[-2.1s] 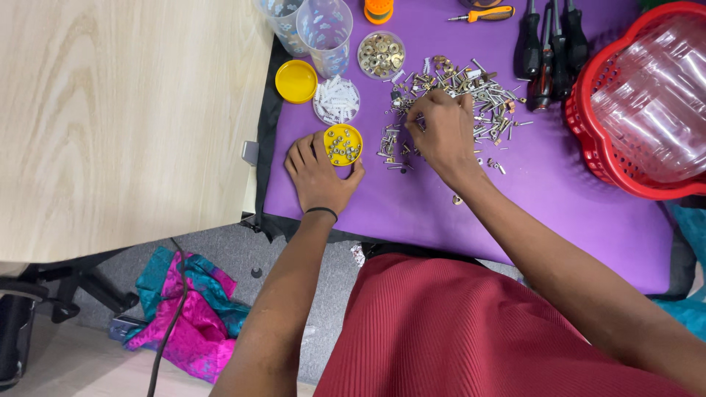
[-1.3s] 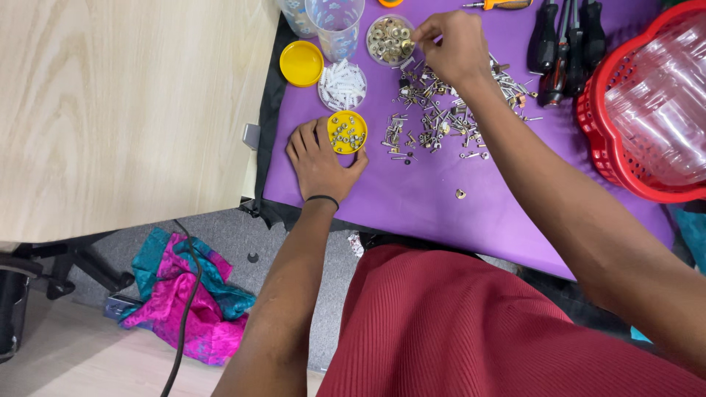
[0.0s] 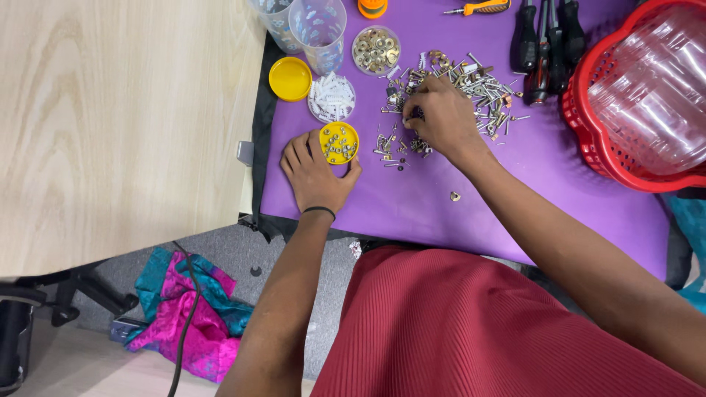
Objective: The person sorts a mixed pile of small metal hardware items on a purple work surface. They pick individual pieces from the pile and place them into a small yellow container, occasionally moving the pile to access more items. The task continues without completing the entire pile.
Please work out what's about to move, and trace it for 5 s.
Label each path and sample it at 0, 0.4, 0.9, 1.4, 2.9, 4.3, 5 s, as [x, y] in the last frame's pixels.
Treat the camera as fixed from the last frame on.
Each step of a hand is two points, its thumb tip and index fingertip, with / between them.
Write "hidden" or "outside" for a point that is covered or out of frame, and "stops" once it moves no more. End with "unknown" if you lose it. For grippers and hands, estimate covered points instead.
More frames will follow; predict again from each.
pile of mixed screws and small metal hardware: [463, 97] [463, 97] [440, 103] [451, 108] [436, 107] stops
right hand: [408, 125]/[407, 117] [392, 60]/[394, 53] [430, 87]/[450, 55] [427, 156]/[432, 111] [460, 136]/[454, 125] [444, 148]/[457, 148] [456, 148]/[455, 142]

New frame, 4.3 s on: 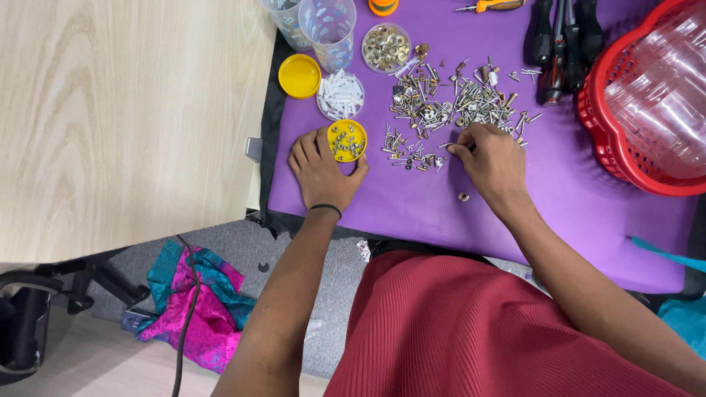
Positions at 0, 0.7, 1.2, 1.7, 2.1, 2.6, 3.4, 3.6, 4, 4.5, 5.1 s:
right hand: [452, 147]/[465, 147] [464, 147]/[463, 141] [463, 153]/[464, 139] [466, 147]/[464, 134] [466, 145]/[465, 136] [462, 129]/[462, 120] [452, 85]/[452, 78] [442, 123]/[440, 112] [453, 107]/[452, 96] [453, 119]/[454, 111] [445, 121]/[454, 113]

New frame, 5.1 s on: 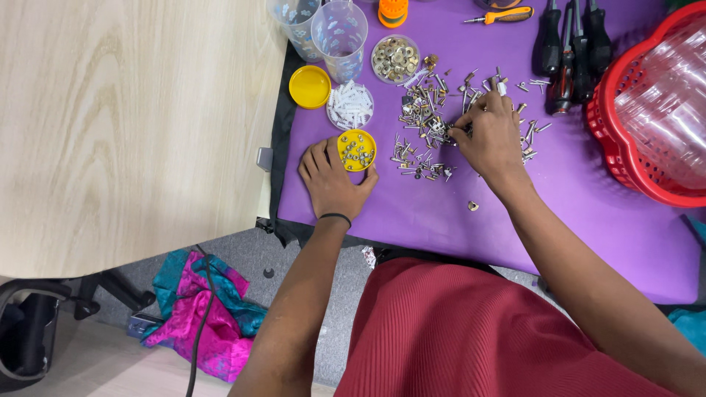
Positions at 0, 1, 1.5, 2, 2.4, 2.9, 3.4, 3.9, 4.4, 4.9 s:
right hand: [453, 135]/[462, 127] [447, 148]/[455, 137] [446, 146]/[454, 136] [461, 133]/[463, 124] [452, 141]/[457, 126] [455, 141]/[460, 130] [442, 104]/[451, 95] [491, 85]/[488, 74] [477, 142]/[479, 134] [489, 130]/[492, 129]

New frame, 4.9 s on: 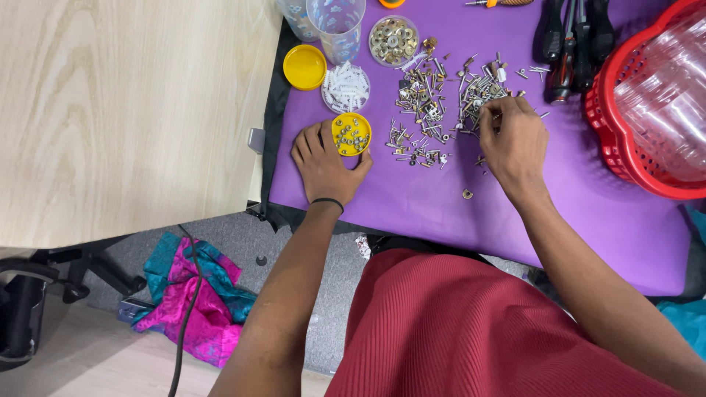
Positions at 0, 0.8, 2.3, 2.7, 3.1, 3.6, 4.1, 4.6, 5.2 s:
right hand: [486, 112]/[489, 112] [481, 121]/[485, 116] [452, 139]/[476, 86] [469, 100]/[476, 83] [473, 97]/[474, 83] [460, 100]/[463, 84] [473, 158]/[502, 99] [488, 95]/[488, 79] [431, 128]/[445, 91]

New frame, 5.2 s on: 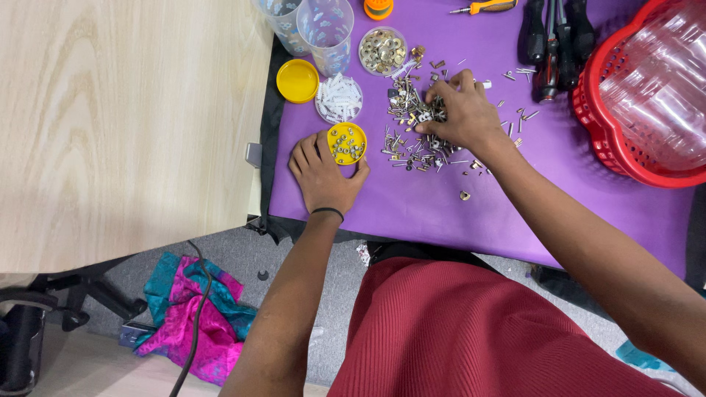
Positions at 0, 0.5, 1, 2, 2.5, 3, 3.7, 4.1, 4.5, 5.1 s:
right hand: [418, 135]/[431, 99] [480, 120]/[475, 101] [414, 111]/[442, 69] [442, 129]/[445, 123] [441, 126]/[449, 117] [447, 117]/[453, 113] [457, 109]/[460, 112] [457, 110]/[461, 110] [448, 122]/[450, 119] [415, 40]/[416, 34]

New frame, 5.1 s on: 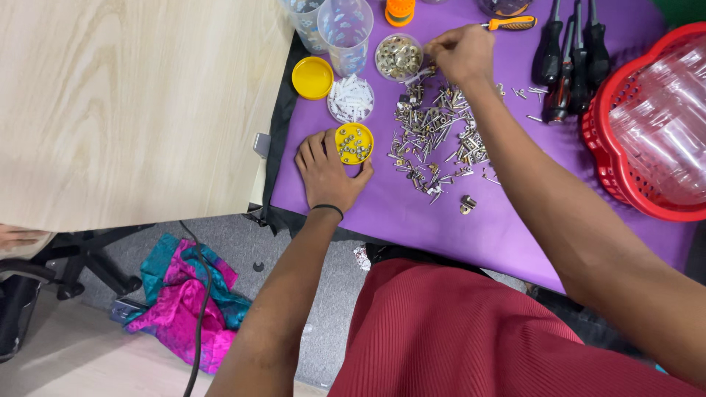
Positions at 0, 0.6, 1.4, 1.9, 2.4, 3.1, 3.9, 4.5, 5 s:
small bunch of brass fittings: [431, 60] [431, 60] [431, 60] [431, 60] [431, 60] [442, 70] [468, 73] [503, 3] hidden
right hand: [431, 45]/[432, 40] [444, 47]/[443, 44] [483, 100]/[482, 84] [493, 97]/[490, 82] [486, 93]/[486, 90] [443, 81]/[441, 61] [459, 71]/[474, 79] [502, 7]/outside unknown

